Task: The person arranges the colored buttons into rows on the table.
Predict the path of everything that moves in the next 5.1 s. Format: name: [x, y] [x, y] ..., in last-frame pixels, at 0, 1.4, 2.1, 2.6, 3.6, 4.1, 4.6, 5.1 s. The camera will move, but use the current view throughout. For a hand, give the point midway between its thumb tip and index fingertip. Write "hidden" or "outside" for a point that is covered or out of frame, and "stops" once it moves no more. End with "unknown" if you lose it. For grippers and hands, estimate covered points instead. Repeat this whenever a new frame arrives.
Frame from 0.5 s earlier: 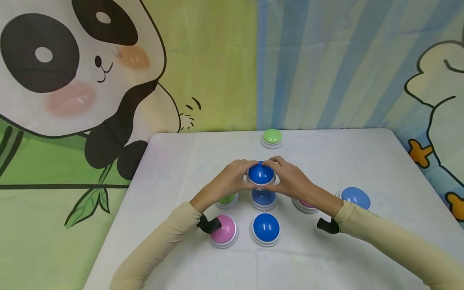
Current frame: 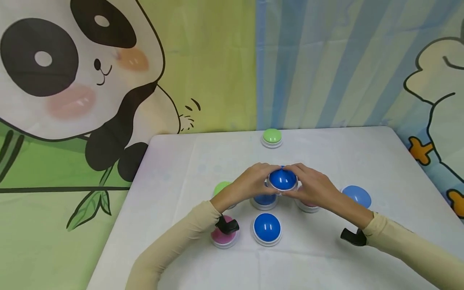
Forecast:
dark blue button with white base: [283, 180] [321, 232] stops
green button with white base: [272, 138] [272, 138] [272, 138] [272, 138] [272, 138] [272, 138] [271, 141] [271, 164]
left hand: [281, 182] [318, 235] [316, 234] [316, 235] [279, 152] [266, 136] [268, 141] [266, 164]
right hand: [283, 184] [320, 239] [319, 239] [320, 239] [287, 161] [272, 139] [271, 141] [271, 166]

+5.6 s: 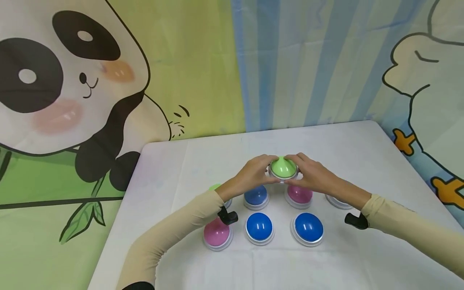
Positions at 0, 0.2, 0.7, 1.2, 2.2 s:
green button with white base: [283, 168] [296, 167] [309, 186] [342, 197] [359, 225]
left hand: [278, 171] [291, 170] [303, 189] [337, 200] [354, 230]
right hand: [283, 173] [297, 171] [310, 190] [343, 203] [360, 231]

